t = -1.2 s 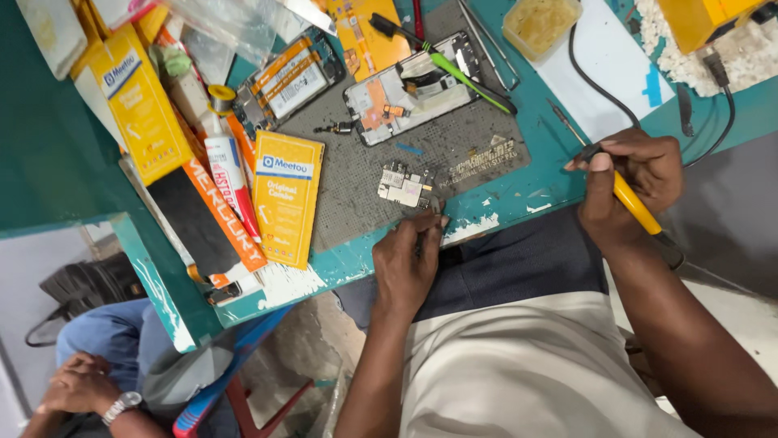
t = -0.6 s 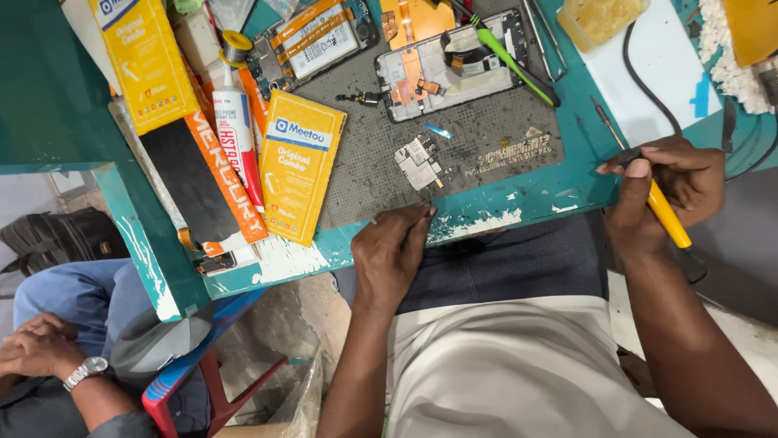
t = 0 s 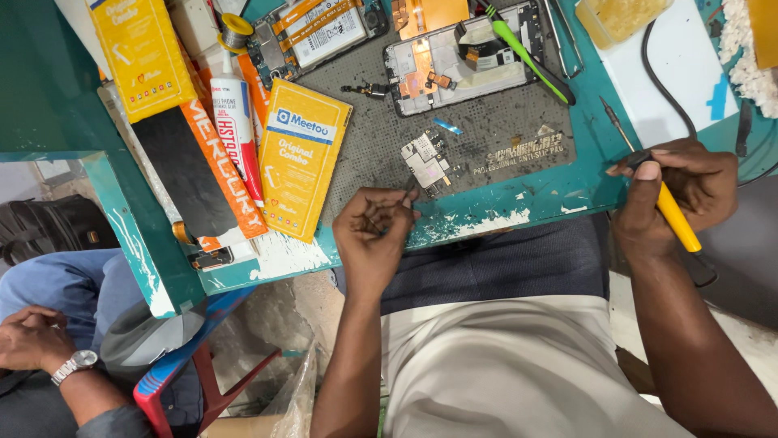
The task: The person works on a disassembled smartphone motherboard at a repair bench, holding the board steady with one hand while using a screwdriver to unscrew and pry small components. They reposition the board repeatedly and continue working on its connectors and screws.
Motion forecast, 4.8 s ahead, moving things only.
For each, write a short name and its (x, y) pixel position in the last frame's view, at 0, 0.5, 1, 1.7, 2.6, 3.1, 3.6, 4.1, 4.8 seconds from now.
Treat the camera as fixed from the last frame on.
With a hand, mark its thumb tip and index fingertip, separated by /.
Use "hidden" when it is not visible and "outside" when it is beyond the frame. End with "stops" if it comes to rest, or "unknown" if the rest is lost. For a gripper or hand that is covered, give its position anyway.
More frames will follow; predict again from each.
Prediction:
yellow-handled soldering iron: (656, 186) (657, 188) (565, 243) (522, 224) (551, 236) (543, 249) (540, 259) (535, 258) (533, 258)
small thin metal blade: hidden hidden (439, 209) (450, 214) (451, 219) (455, 205) stops
left hand: (403, 204)/(402, 196) (412, 195)/(404, 188) (445, 228)/(429, 220) (451, 236)/(431, 240) (451, 226)/(449, 232) (454, 219)/(456, 220) stops
right hand: (650, 160)/(668, 160) (651, 164)/(669, 161) (545, 255)/(538, 213) (478, 247)/(494, 192) (530, 224)/(525, 203) (525, 241)/(540, 224) (521, 249)/(533, 236) (515, 247)/(528, 234) (512, 249)/(527, 235)

